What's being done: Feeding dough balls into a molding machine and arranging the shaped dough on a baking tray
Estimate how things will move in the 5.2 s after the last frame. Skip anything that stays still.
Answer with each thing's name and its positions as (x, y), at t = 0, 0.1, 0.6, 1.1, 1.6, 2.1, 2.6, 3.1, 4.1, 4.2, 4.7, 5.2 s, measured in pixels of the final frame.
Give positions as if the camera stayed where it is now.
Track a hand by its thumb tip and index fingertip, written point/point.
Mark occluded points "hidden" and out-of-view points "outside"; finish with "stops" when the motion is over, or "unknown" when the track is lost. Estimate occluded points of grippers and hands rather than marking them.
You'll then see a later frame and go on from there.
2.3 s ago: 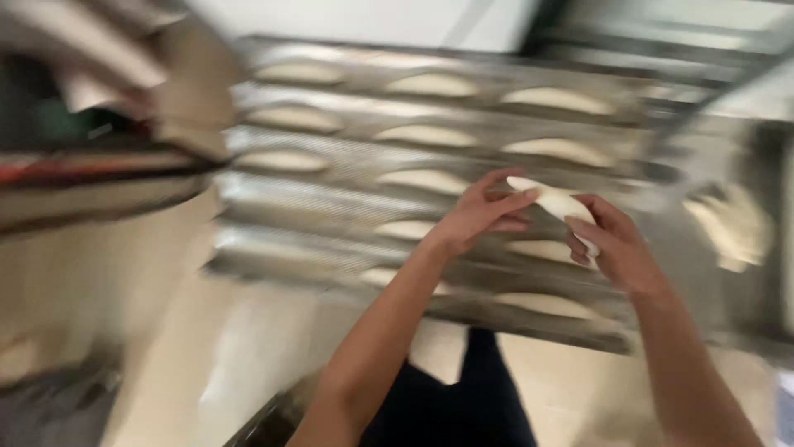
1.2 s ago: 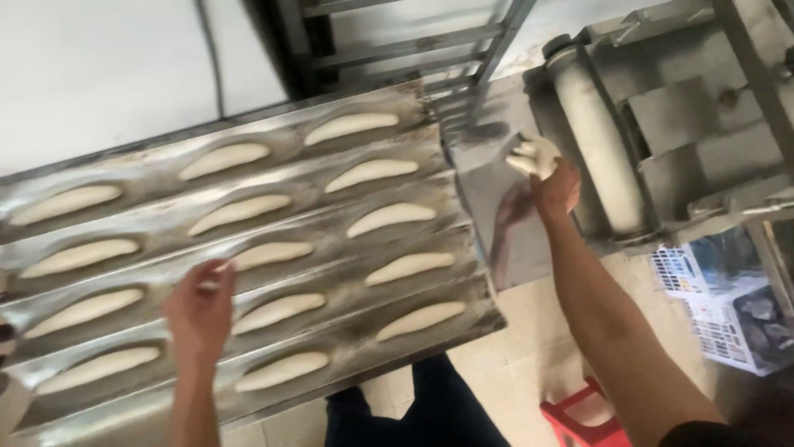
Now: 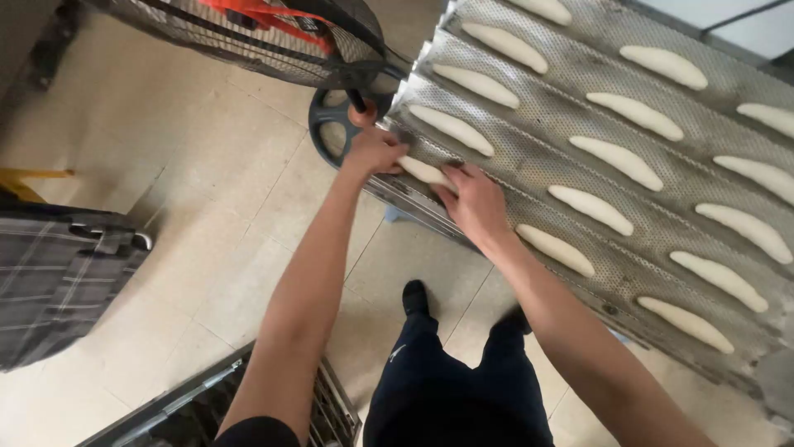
perforated metal baguette tray: hidden hidden hidden hidden outside (417, 434) (592, 210) (547, 153) (626, 145) stops
shaped dough log: (424, 171) (430, 177) (403, 151) (403, 151) (403, 151) (403, 151) hidden hidden hidden hidden hidden hidden
left hand: (419, 155)/(406, 155) (414, 151)/(403, 154) (352, 247)/(349, 234) outside outside outside (472, 285)/(470, 299) (456, 203)/(422, 188) outside outside outside/(772, 70) outside
right hand: (436, 190)/(443, 171) (443, 195)/(450, 177) (405, 220)/(397, 210) outside outside (658, 400)/(639, 401) outside outside outside outside outside outside

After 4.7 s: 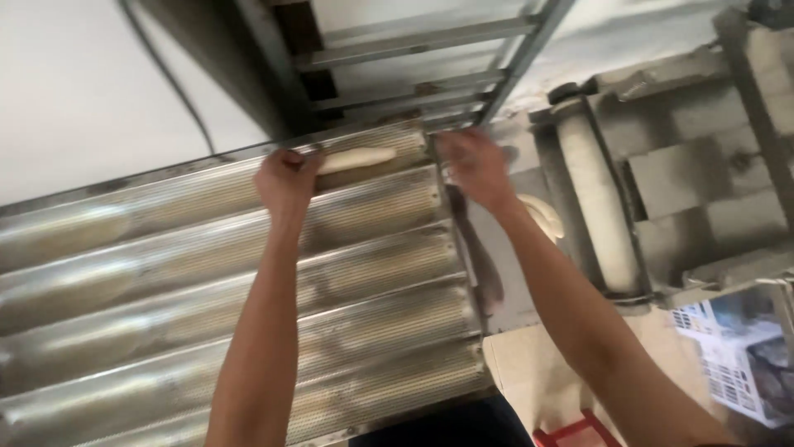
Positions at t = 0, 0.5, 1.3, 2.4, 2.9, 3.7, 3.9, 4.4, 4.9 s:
shaped dough log: hidden (540, 202) (365, 209) (371, 211) (371, 211) hidden hidden hidden hidden
shaped dough log: hidden (528, 216) (528, 216) (424, 242) (392, 252) hidden hidden hidden hidden
left hand: (321, 158)/(302, 161) (452, 175)/(449, 171) (350, 198)/(344, 198) (404, 252)/(397, 242) (350, 265)/(344, 263) outside outside outside outside
right hand: (452, 149)/(448, 135) (543, 209)/(560, 194) (386, 213)/(375, 196) (440, 267)/(425, 243) (479, 257)/(467, 236) outside outside outside outside

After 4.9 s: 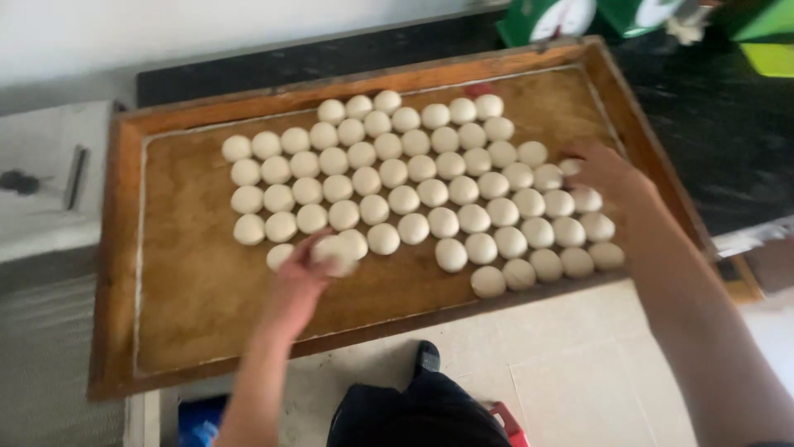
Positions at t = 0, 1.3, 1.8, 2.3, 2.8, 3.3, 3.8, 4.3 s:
round dough ball: (333, 255) outside outside outside outside hidden hidden hidden
round dough ball: (282, 258) outside outside hidden hidden hidden hidden hidden
round dough ball: (571, 168) outside hidden hidden hidden hidden hidden hidden
round dough ball: (236, 149) hidden hidden hidden hidden (244, 152) (158, 177) (39, 211)
round dough ball: (246, 173) (246, 173) (246, 173) (246, 173) (246, 173) (246, 173) (225, 170) (54, 186)
round dough ball: (489, 107) hidden hidden hidden hidden (464, 112) (488, 76) (118, 110)
left hand: (344, 268)/(327, 240) outside outside outside (27, 196)/(62, 182) (256, 159)/(243, 148) (224, 156)/(216, 156) (51, 186)/(48, 180)
right hand: (559, 181)/(563, 158) outside outside outside (0, 133)/(1, 124) (463, 113)/(470, 91) (481, 85)/(493, 59) (137, 131)/(137, 96)

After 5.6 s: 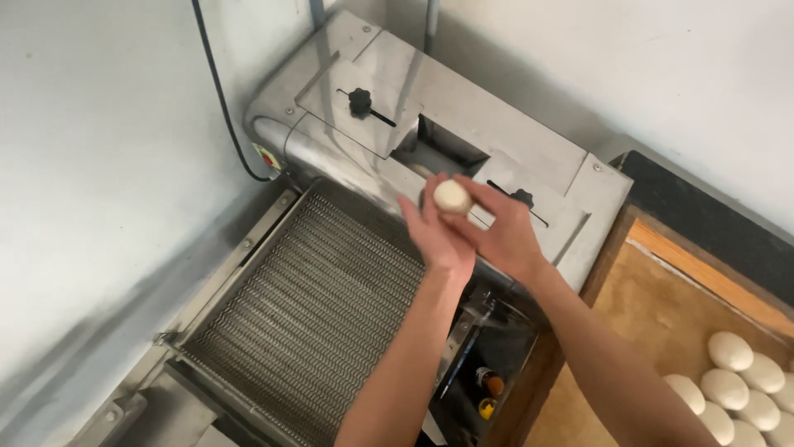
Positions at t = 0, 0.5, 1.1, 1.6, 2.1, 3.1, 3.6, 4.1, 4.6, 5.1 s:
round dough ball: (452, 196) (427, 182) hidden hidden hidden hidden hidden hidden hidden hidden
left hand: (391, 201)/(432, 174) (376, 307)/(419, 283) outside outside outside outside outside outside outside outside
right hand: (452, 209)/(456, 174) (522, 189)/(521, 166) outside outside outside outside outside outside outside outside

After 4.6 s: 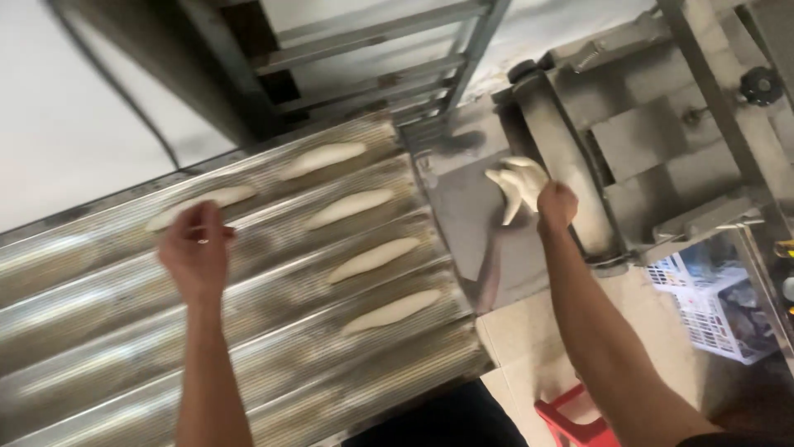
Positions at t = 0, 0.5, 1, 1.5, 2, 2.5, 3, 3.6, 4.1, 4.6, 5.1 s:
shaped dough log: (531, 180) (532, 167) (396, 225) (228, 256) stops
shaped dough log: hidden hidden hidden hidden (529, 184) (519, 179) (258, 306) (247, 308) stops
shaped dough log: hidden hidden hidden hidden hidden hidden (495, 257) (527, 189) (549, 185) (342, 370) (262, 373)
left hand: (218, 208)/(218, 208) (451, 203)/(446, 201) (356, 224)/(365, 220) (203, 255)/(196, 251) (292, 241)/(286, 236) (480, 215)/(458, 198) (235, 310)/(229, 300) (245, 287)/(241, 285) (481, 219)/(470, 213) (326, 356)/(326, 336) (238, 373)/(217, 374)
right hand: (548, 181)/(545, 189) (531, 170)/(550, 175) (426, 236)/(421, 200) (251, 261)/(232, 249) (542, 183)/(550, 187) (526, 197)/(533, 174) (273, 319)/(256, 304) (536, 194)/(542, 197) (542, 185)/(546, 180) (372, 358)/(355, 334) (358, 309)/(350, 302)

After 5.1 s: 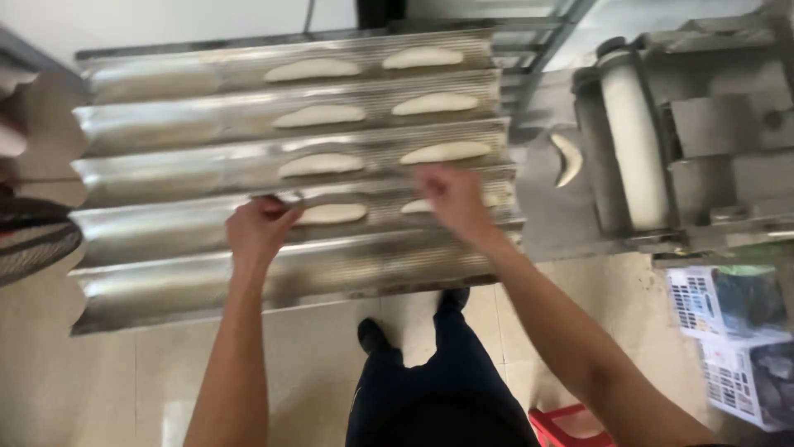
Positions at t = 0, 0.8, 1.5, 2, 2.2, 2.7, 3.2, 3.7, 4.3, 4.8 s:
shaped dough log: (568, 159) (592, 141) (489, 267) (605, 305) hidden hidden hidden hidden hidden hidden
left hand: (308, 207)/(287, 210) (556, 149)/(519, 139) (436, 249)/(421, 246) outside outside outside outside outside outside outside
right hand: (426, 179)/(421, 172) (588, 148)/(584, 140) (515, 259)/(503, 237) outside outside outside outside outside outside outside

